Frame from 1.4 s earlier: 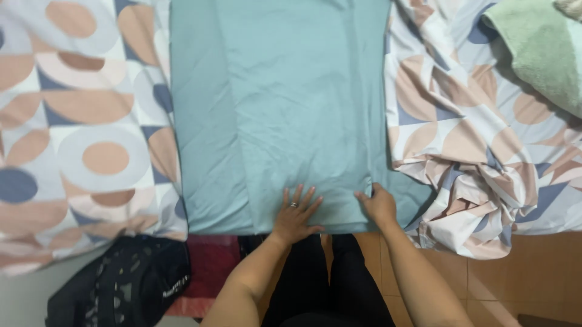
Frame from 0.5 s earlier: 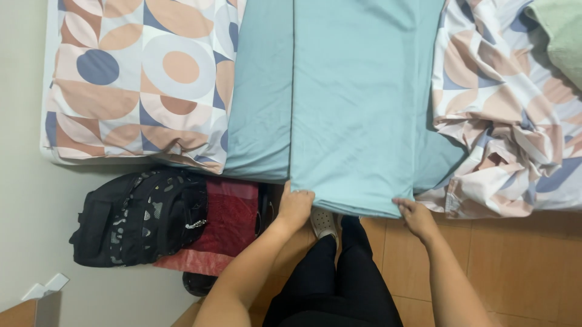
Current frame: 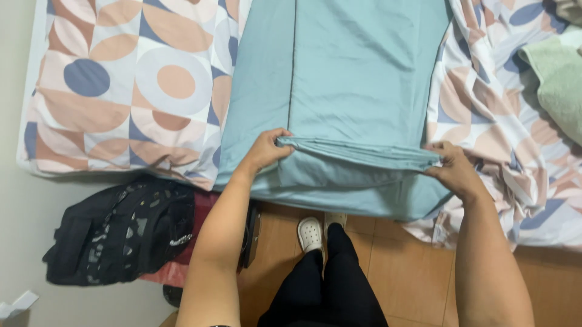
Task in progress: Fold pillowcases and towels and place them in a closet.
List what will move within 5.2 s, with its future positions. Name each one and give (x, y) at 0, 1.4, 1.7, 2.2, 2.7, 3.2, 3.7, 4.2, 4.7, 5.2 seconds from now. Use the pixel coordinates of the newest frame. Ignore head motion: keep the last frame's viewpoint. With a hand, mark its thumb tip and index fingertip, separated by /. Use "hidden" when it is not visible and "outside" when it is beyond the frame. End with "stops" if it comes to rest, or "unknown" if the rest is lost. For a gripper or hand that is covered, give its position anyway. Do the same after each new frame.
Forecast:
light teal sheet: (362, 82) (349, 102) (346, 112) (347, 116) (347, 123) (344, 121) (346, 122) (348, 100) stops
left hand: (292, 150)/(292, 142) (289, 174)/(284, 179) (292, 144)/(281, 144) (288, 152)/(275, 146) (290, 187)/(281, 175) (292, 195)/(301, 181) (292, 220)/(301, 213) (286, 148)/(288, 143) (297, 156)/(292, 146) (297, 149)/(294, 145)
right hand: (421, 171)/(419, 155) (395, 182)/(399, 188) (383, 141)/(406, 145) (383, 151)/(394, 142) (377, 191)/(389, 175) (357, 211)/(356, 184) (395, 226)/(381, 215) (406, 162)/(406, 148) (389, 165)/(389, 159) (388, 163)/(390, 159)

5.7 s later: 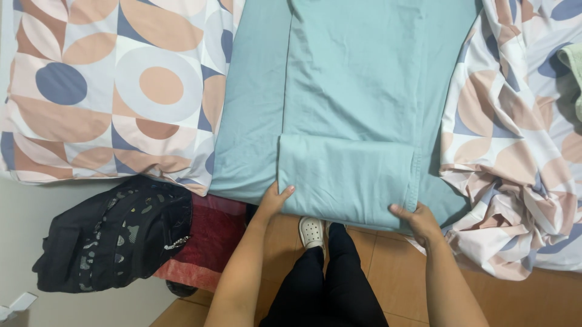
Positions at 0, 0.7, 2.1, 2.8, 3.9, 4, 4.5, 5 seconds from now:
light teal sheet: (350, 109) (356, 108) (351, 92) (358, 95) (356, 82) (357, 81) (357, 75) (353, 79)
left hand: (294, 187)/(291, 179) (288, 143)/(281, 150) (297, 68)/(287, 73) outside outside outside outside outside
right hand: (395, 205)/(398, 200) (412, 128)/(416, 135) (420, 53)/(425, 64) outside (376, 31)/(392, 10) (376, 31)/(393, 10) (374, 38)/(389, 19) (374, 38)/(390, 18)

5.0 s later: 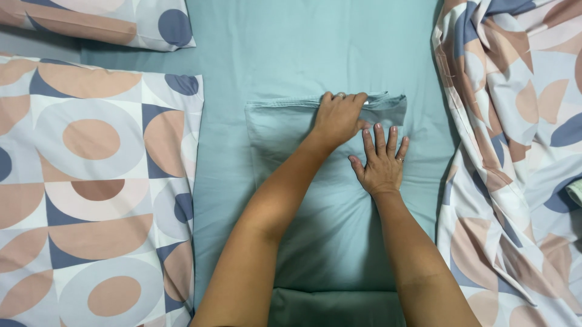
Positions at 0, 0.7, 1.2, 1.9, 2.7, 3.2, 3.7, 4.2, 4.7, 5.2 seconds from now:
light teal sheet: (332, 218) (336, 220) (350, 241) (345, 233) (337, 245) (344, 260) (344, 278) (345, 231) (346, 276) (343, 277)
left hand: (365, 116)/(362, 106) (365, 130)/(360, 111) (322, 254)/(305, 231) outside/(296, 298) outside/(294, 321) outside (259, 310)/(265, 279) (281, 282)/(274, 270) (278, 313)/(264, 305) (251, 263)/(242, 235)
right hand: (350, 157)/(366, 129) (355, 158)/(372, 131) (376, 243)/(387, 218) outside/(403, 314) outside/(375, 323) outside outside/(441, 288) (409, 283)/(410, 272) outside/(439, 316) (447, 267)/(470, 238)

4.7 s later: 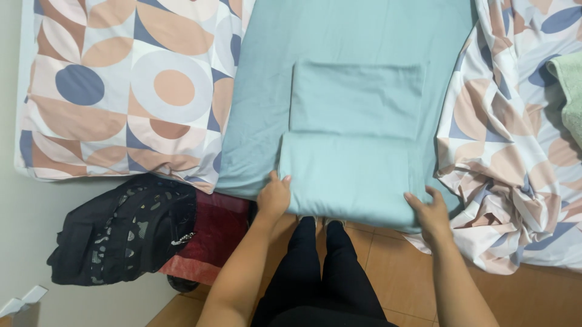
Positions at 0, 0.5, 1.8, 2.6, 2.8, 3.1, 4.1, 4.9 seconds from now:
light teal sheet: (353, 145) (356, 128) (367, 132) (369, 136) (363, 144) (325, 169) outside outside
left hand: (288, 173)/(274, 173) (283, 99)/(270, 96) (303, 154)/(292, 160) (339, 139)/(330, 141) (332, 152)/(331, 150) (299, 185)/(300, 170) outside outside
right hand: (408, 195)/(424, 188) (444, 113)/(464, 98) (394, 154)/(406, 152) (381, 161)/(390, 152) (380, 165)/(386, 152) (350, 178)/(360, 161) outside outside

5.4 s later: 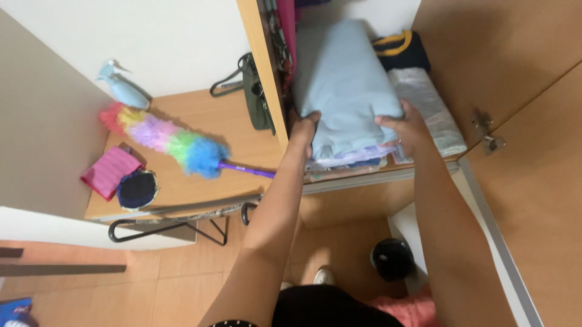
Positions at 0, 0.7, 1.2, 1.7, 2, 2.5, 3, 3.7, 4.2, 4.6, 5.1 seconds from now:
light teal sheet: (346, 89) (344, 91) (348, 94) (347, 99) (340, 94) (343, 114) (343, 111) (340, 117) (340, 117) (340, 117) hidden
left hand: (318, 115)/(297, 106) (337, 123)/(297, 98) (335, 148)/(338, 121) (328, 95)/(317, 78) (332, 57)/(316, 41) (336, 78)/(320, 65) (344, 70)/(333, 51) (329, 169)/(320, 132) (342, 279)/(373, 257) outside outside
right hand: (375, 120)/(389, 101) (380, 121)/(394, 107) (377, 120)/(382, 95) (336, 112)/(334, 93) (337, 105)/(336, 90) (331, 70)/(331, 58) (332, 83)/(336, 64) (335, 146)/(339, 127) (356, 279)/(380, 265) outside outside

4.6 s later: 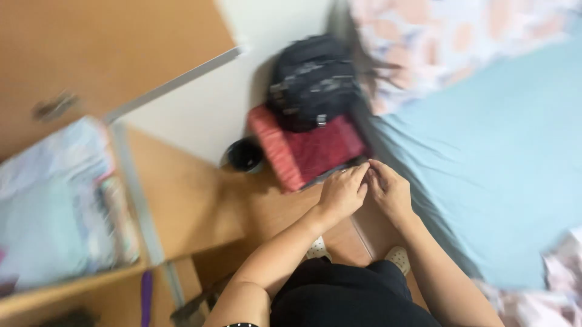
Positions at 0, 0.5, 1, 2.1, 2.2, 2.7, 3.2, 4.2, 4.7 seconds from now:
pink and blue patterned sheet: (546, 295) outside outside outside outside outside outside outside outside
left hand: (365, 182)/(366, 162) (581, 276)/outside outside/(561, 281) outside outside (576, 322)/outside outside outside (572, 274)/(566, 239)
right hand: (371, 172)/(371, 160) outside outside outside outside outside outside (566, 287)/outside (568, 326)/outside

